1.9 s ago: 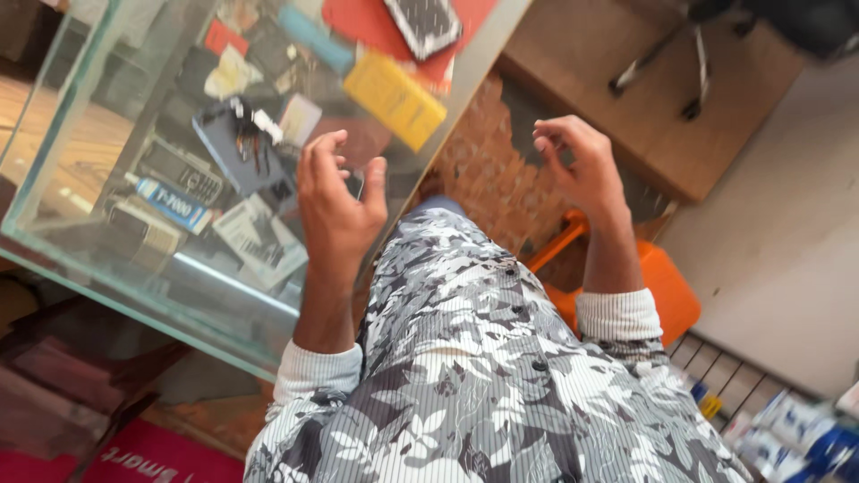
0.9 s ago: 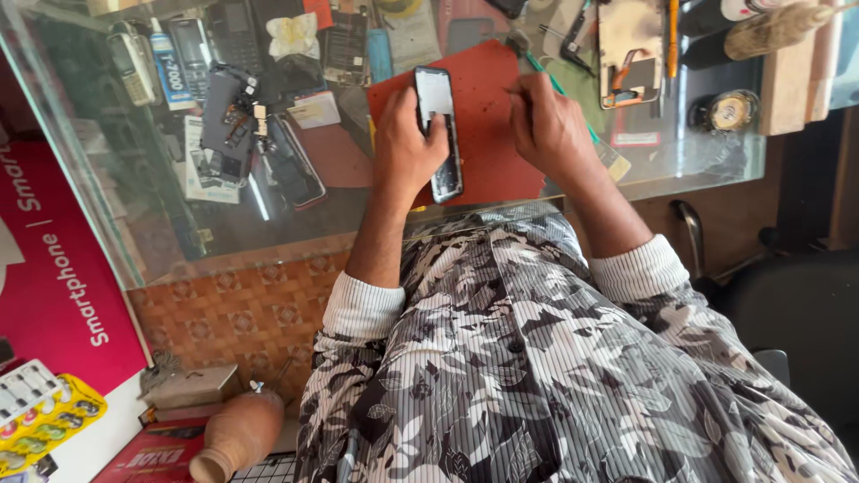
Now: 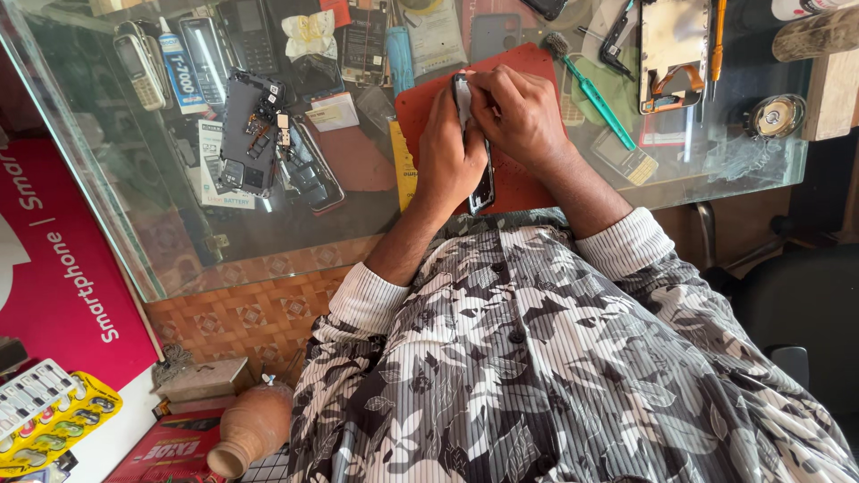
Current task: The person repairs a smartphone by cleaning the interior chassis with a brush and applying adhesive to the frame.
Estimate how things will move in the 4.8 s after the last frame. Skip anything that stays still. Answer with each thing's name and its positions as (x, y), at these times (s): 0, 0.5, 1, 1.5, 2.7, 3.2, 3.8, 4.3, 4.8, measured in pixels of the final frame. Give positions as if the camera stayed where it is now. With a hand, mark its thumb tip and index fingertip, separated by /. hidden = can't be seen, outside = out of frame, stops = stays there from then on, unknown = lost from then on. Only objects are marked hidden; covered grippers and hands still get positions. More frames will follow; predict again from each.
smartphone chassis with orange flex cable: (472, 141) (476, 143) (453, 89) (495, 136) (482, 139) (476, 126) (480, 120) (476, 117) (489, 125)
small metal scalpel blade: hidden hidden hidden (554, 102) (561, 84) stops
left hand: (473, 116)/(464, 76) (475, 119)/(464, 77) (452, 101)/(445, 70) (496, 180)/(508, 162) (474, 120)/(445, 82) (458, 102)/(438, 64) (476, 110)/(449, 71) (474, 106)/(442, 54) (479, 117)/(485, 102)
right hand: (475, 89)/(476, 79) (495, 89)/(497, 82) (532, 145)/(536, 142) (567, 101)/(563, 110) (564, 94)/(564, 86) (500, 147)/(520, 143) (501, 139)/(511, 137) (534, 117)/(541, 118) outside

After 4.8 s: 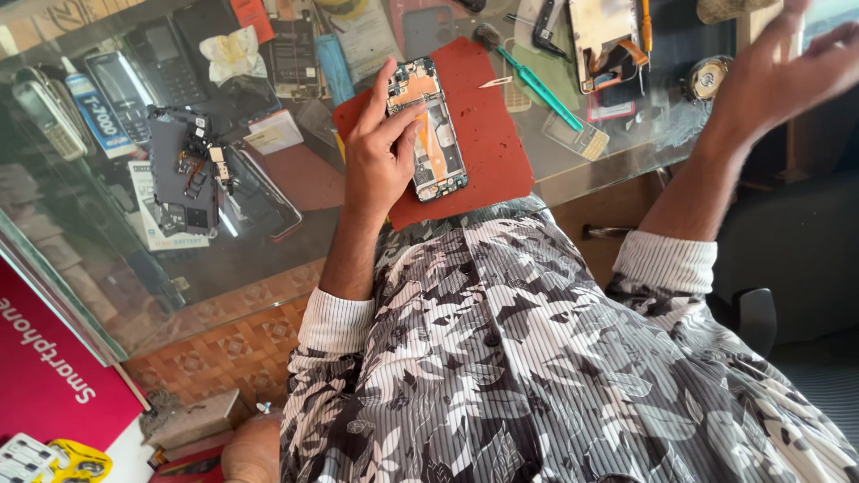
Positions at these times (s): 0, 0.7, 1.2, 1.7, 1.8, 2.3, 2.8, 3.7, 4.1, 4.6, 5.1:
grimy squeeze bottle with needle tip: (732, 8) (605, 92) (501, 136) (491, 127) (491, 127) (481, 126) (482, 121) (511, 114) (487, 118) (505, 109) (737, 39)
left hand: (418, 122)/(421, 106) (405, 121)/(406, 108) (410, 124)/(409, 107) (411, 126)/(414, 108) (413, 127)/(413, 109) (411, 126)/(412, 113) (413, 126)/(413, 113) (413, 125)/(413, 114) (411, 126)/(414, 114) (410, 127)/(413, 113) (428, 127)/(421, 125)
right hand: (802, 16)/outside (584, 99)/(622, 63) (493, 150)/(498, 110) (481, 139)/(488, 100) (482, 140)/(488, 101) (475, 142)/(478, 99) (477, 135)/(476, 94) (505, 129)/(512, 94) (483, 133)/(482, 91) (493, 121)/(503, 86) (729, 45)/(797, 22)

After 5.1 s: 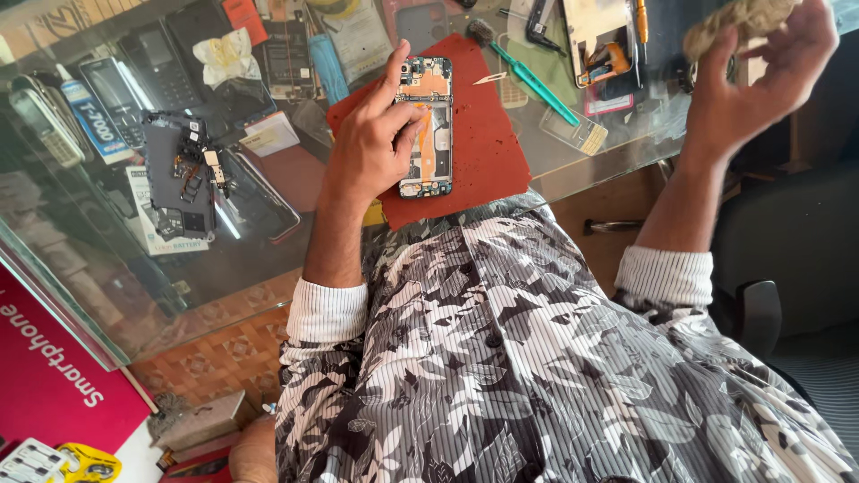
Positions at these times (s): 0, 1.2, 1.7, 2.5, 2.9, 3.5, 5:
smartphone chassis with orange flex cable: (425, 127) (417, 108) (416, 111) (414, 110) (420, 113) (416, 113) (388, 113)
grimy squeeze bottle with needle tip: (738, 23) (652, 16) stops
green toothbrush: (526, 76) (526, 76) (526, 76) (513, 70) (453, 128) (429, 122) (438, 140)
left hand: (419, 122)/(412, 120) (434, 143)/(409, 108) (435, 143)/(407, 109) (436, 143)/(404, 110) (435, 151)/(413, 119) (434, 150)/(411, 117) (407, 151)/(384, 119)

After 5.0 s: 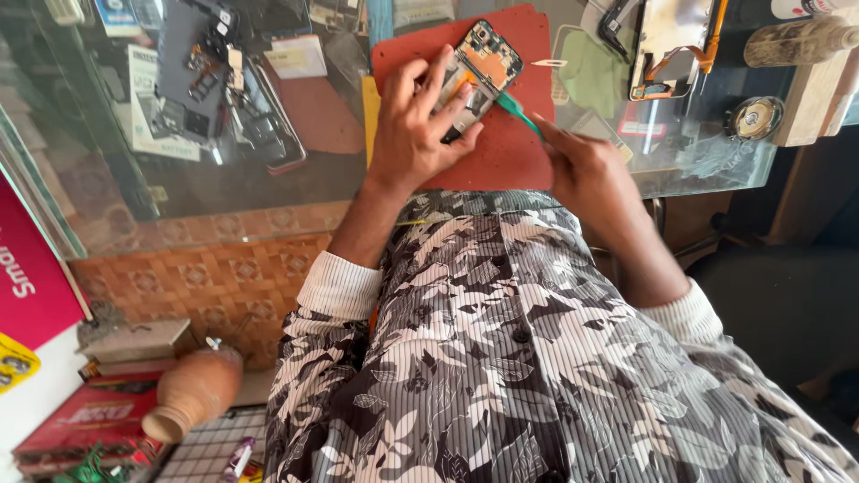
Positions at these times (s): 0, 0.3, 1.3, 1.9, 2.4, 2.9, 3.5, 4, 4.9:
smartphone chassis with orange flex cable: (470, 83) (479, 82) (476, 86) (463, 98) (463, 98) (463, 98) (463, 98) (463, 98) (472, 63)
green toothbrush: (525, 119) (518, 103) (506, 98) (496, 99) (492, 94) (495, 91) (491, 93) (494, 85) (523, 83)
left hand: (477, 126)/(464, 88) (482, 129)/(472, 89) (486, 129)/(473, 89) (477, 145)/(475, 124) (628, 453)/(659, 443) (648, 466)/(679, 458) (678, 460)/(711, 454) (578, 434)/(620, 424) (487, 109)/(468, 55)
right hand: (550, 146)/(532, 108) (543, 144)/(517, 97) (527, 130)/(498, 84) (517, 130)/(489, 84) (519, 125)/(487, 85) (521, 126)/(491, 81) (520, 126)/(488, 85) (523, 118)/(495, 78) (543, 112)/(516, 64)

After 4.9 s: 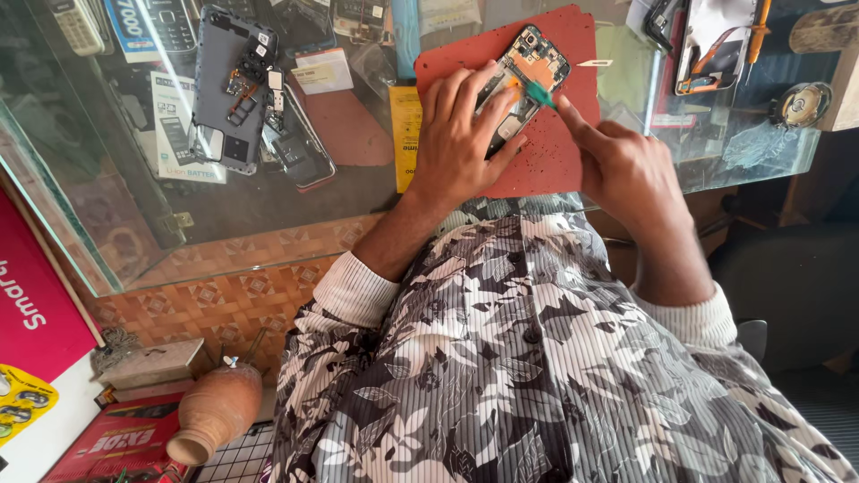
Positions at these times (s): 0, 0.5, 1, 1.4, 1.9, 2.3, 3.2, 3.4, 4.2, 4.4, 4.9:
green toothbrush: (564, 113) (573, 117) (540, 91) (539, 85) (570, 120) (562, 110) (544, 91) (568, 118) (552, 98) (567, 117) (567, 118)
left hand: (525, 136)/(509, 86) (522, 131)/(520, 72) (526, 133)/(514, 86) stops
right hand: (581, 137)/(555, 93) (589, 147)/(568, 98) (572, 136)/(544, 85) (560, 124)/(536, 78) (585, 149)/(563, 100) (579, 144)/(557, 94) (569, 129)/(545, 81) (585, 150)/(563, 101) (573, 132)/(552, 85) (586, 149)/(561, 97) (579, 150)/(560, 100)

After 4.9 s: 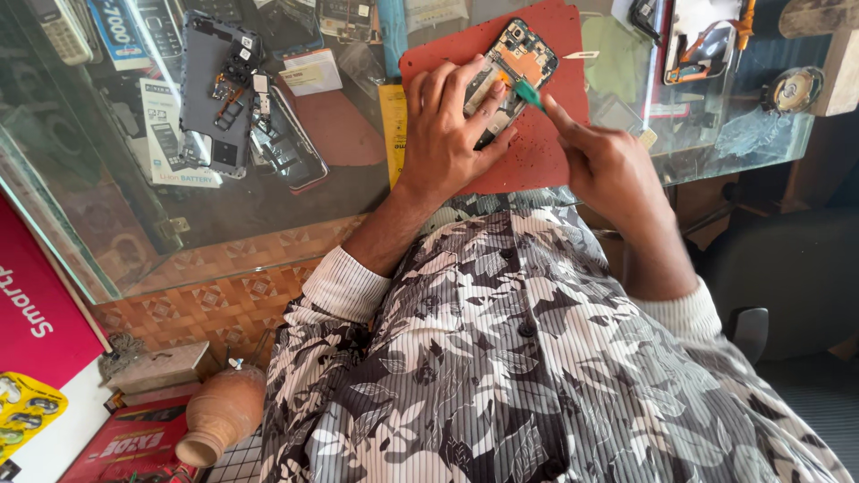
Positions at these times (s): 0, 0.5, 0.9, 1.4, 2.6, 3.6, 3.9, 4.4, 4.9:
smartphone chassis with orange flex cable: (501, 85) (500, 85) (498, 83) (500, 85) (526, 103) (511, 86) (511, 88) (509, 89) (522, 110)
green toothbrush: (550, 111) (555, 116) (542, 105) (530, 92) (577, 128) (559, 105) (538, 84) (534, 89) (538, 114)
left hand: (508, 130)/(496, 84) (509, 128)/(497, 82) (509, 127)/(496, 82) (509, 128)/(495, 83) (534, 142)/(530, 98) (518, 129)/(509, 83) (517, 130)/(509, 84) (516, 132)/(507, 86) (532, 152)/(537, 107)
right hand: (564, 142)/(542, 93) (569, 148)/(548, 99) (562, 139)/(540, 90) (558, 133)/(531, 80) (578, 171)/(571, 103) (570, 142)/(547, 88) (556, 127)/(530, 70) (546, 135)/(523, 74) (529, 155)/(527, 103)

